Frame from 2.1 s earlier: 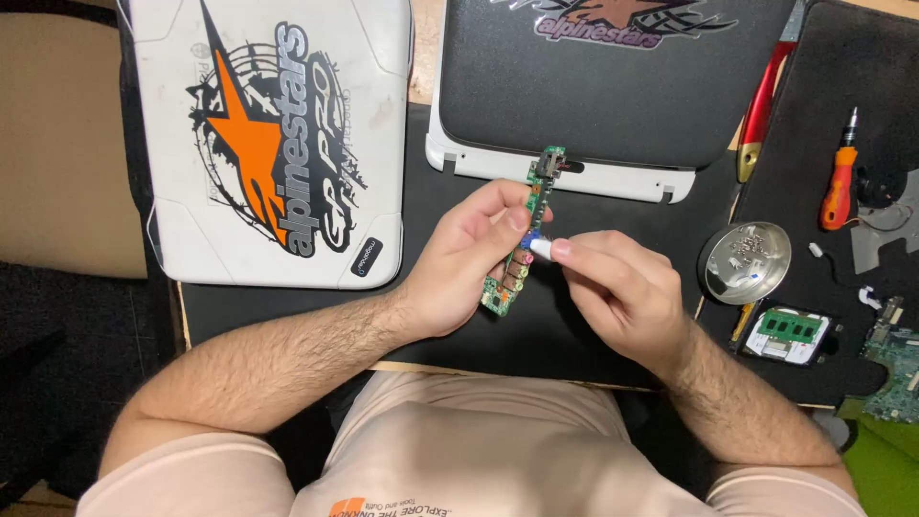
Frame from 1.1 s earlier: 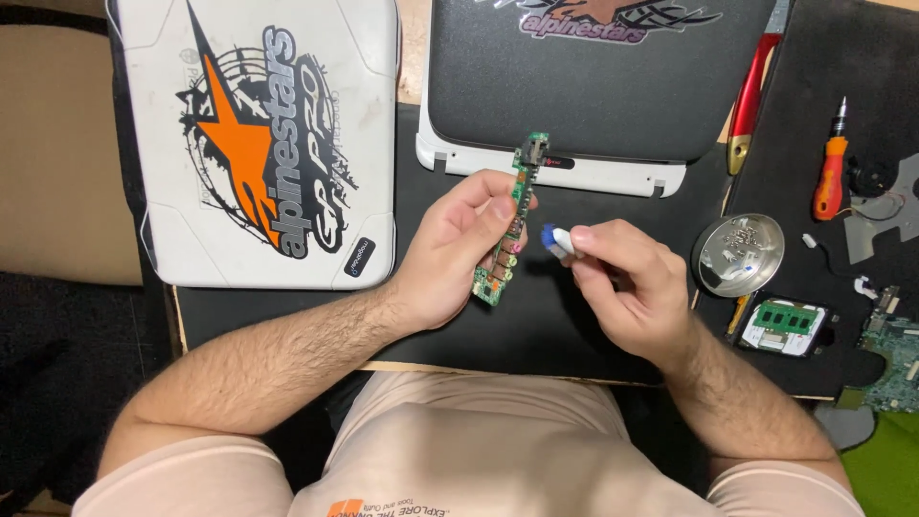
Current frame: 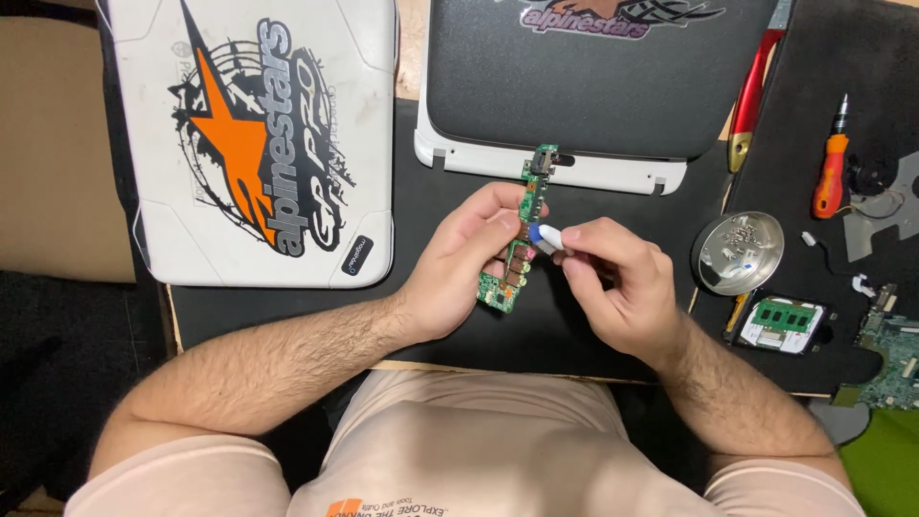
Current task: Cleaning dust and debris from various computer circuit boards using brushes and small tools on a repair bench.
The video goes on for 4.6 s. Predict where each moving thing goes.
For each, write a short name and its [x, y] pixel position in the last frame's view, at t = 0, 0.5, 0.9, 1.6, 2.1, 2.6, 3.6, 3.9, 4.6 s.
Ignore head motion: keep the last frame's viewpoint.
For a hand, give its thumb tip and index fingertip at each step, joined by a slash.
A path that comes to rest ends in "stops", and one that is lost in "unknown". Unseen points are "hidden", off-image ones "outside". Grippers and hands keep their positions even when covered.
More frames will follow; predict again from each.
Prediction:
white and pink toothbrush with blue bristles: [557, 244] [545, 234] [560, 239] [562, 247] [554, 243] [563, 251] [572, 254] [541, 240] [559, 276]
left hand: [511, 214]/[539, 211] [508, 217]/[536, 204] [513, 221]/[536, 210] [515, 231]/[539, 214] [519, 243]/[547, 216] [515, 233]/[540, 211] [510, 230]/[532, 203] [516, 228]/[538, 201] [507, 216]/[530, 189]
right hand: [569, 250]/[565, 228] [558, 246]/[542, 227] [573, 246]/[563, 227] [567, 255]/[569, 236] [554, 251]/[552, 238] [566, 260]/[571, 240] [581, 260]/[573, 235] [543, 255]/[536, 238] [570, 277]/[551, 254]

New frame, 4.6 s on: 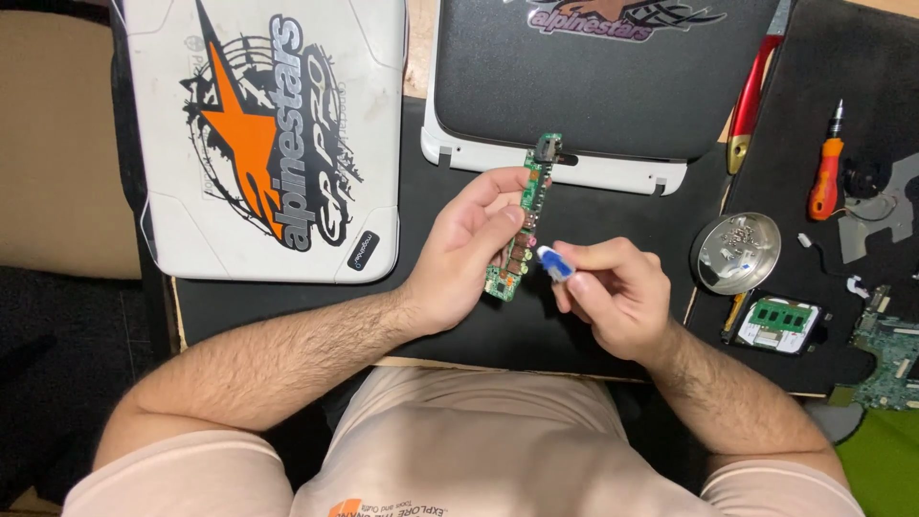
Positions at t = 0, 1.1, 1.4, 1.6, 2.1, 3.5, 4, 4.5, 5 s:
narrow green circuit board with ports: [526, 218] [528, 213] [525, 207] [526, 208] [521, 200] [528, 195] [531, 195] [530, 190] [528, 187]
white and pink toothbrush with blue bristles: [563, 270] [564, 248] [558, 244] [559, 243] [552, 258] [565, 230] [566, 226] [562, 233] [558, 234]
left hand: [513, 210]/[535, 184] [516, 226]/[537, 196] [514, 217]/[533, 186] [515, 219]/[534, 188] [516, 223]/[521, 183] [521, 208]/[544, 171] [521, 206]/[542, 170] [524, 212]/[542, 162] [522, 206]/[537, 160]
right hand: [574, 271]/[556, 249] [569, 255]/[559, 241] [570, 250]/[554, 238] [571, 248]/[553, 237] [552, 277]/[552, 231] [567, 247]/[566, 216] [566, 247]/[568, 215] [564, 253]/[566, 218] [564, 249]/[560, 211]

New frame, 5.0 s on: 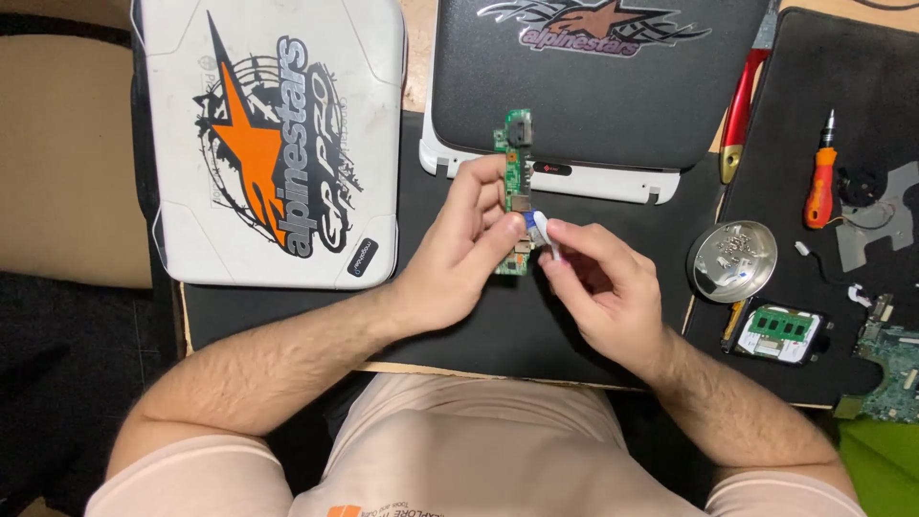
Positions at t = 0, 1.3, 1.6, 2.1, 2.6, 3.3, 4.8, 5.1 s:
narrow green circuit board with ports: [517, 195] [520, 189] [519, 189] [518, 189] [519, 190] [522, 190] [516, 179] [519, 173]
white and pink toothbrush with blue bristles: [550, 241] [564, 241] [562, 238] [564, 239] [571, 239] stops
left hand: [512, 214]/[525, 170] [519, 222]/[531, 172] [517, 220]/[530, 172] [513, 226]/[527, 170] [518, 228]/[519, 168] [519, 225]/[522, 165] [509, 206]/[505, 172] [521, 213]/[522, 159]
right hand: [556, 256]/[551, 219] [570, 252]/[566, 225] [571, 251]/[565, 224] [572, 253]/[569, 221] [573, 253]/[574, 217] [575, 255]/[573, 222] [580, 248]/[567, 212] [577, 252]/[571, 213]

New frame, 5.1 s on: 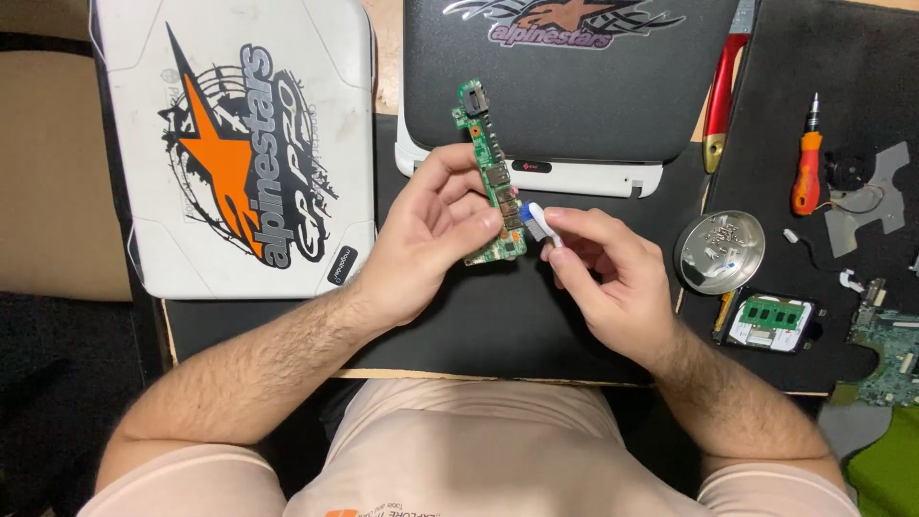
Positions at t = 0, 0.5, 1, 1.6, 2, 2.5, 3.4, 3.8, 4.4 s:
narrow green circuit board with ports: [492, 174] [496, 188] [495, 189] [494, 189] [496, 190] [493, 195] [523, 242] [466, 168] [480, 180]
white and pink toothbrush with blue bristles: [551, 234] [548, 235] [547, 237] [547, 237] [548, 239] [548, 244] [532, 228] [555, 234] [547, 238]
left hand: [496, 214]/[496, 160] [504, 223]/[507, 174] [500, 223]/[505, 175] [500, 224]/[505, 177] [500, 227]/[505, 177] [506, 235]/[499, 191] [503, 217]/[512, 219] [488, 197]/[473, 156] [504, 227]/[498, 174]

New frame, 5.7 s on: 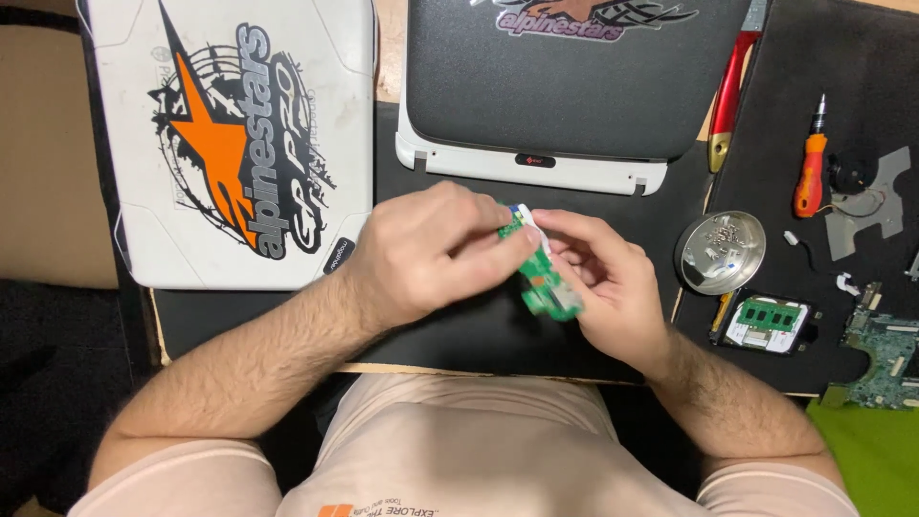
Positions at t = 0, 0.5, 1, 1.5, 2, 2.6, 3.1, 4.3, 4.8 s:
narrow green circuit board with ports: [537, 269] [535, 247] [451, 153] [457, 208] [438, 176] [444, 187] [440, 185] [448, 198] [450, 203]
white and pink toothbrush with blue bristles: [540, 236] [537, 227] [563, 230] [554, 230] [553, 229] [558, 225] [555, 226] stops
left hand: [505, 224]/[531, 236] [511, 218]/[524, 223] [487, 183]/[463, 146] [516, 220]/[478, 190] [487, 183]/[494, 152] [491, 195]/[505, 164] [485, 186]/[499, 158] [495, 194]/[508, 168] [496, 197]/[510, 170]
right hand: [550, 252]/[538, 216] [547, 247]/[535, 204] [571, 246]/[565, 205] [560, 249]/[565, 206] [560, 226]/[553, 222] [565, 221]/[558, 225] [565, 220]/[556, 224] stops

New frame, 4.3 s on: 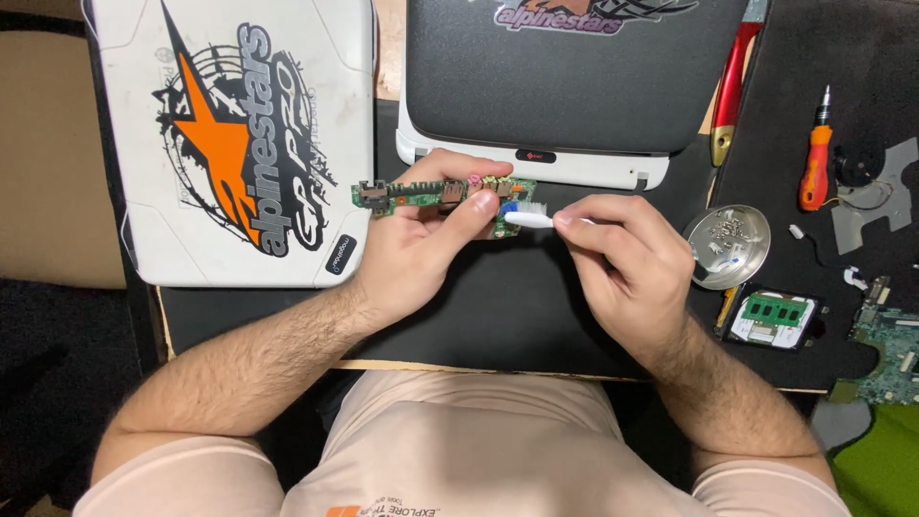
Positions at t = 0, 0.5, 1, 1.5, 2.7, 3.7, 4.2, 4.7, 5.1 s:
narrow green circuit board with ports: [447, 195] [449, 200] [456, 205] [424, 180] [428, 227] [415, 205] [433, 219] [444, 235] [423, 194]
white and pink toothbrush with blue bristles: [553, 223] [548, 223] [550, 221] [567, 206] [522, 231] stops
left hand: [493, 190]/[506, 164] [493, 193]/[508, 167] [500, 193]/[514, 169] [478, 181]/[467, 137] [478, 198]/[464, 176] [469, 173]/[449, 148] [479, 192]/[463, 167] [494, 213]/[486, 188] [480, 184]/[471, 153]
right hand: [563, 219]/[552, 221] [560, 219]/[549, 221] [559, 217]/[548, 219] [570, 219]/[571, 192] [522, 251]/[522, 231] [528, 250]/[524, 229] stops

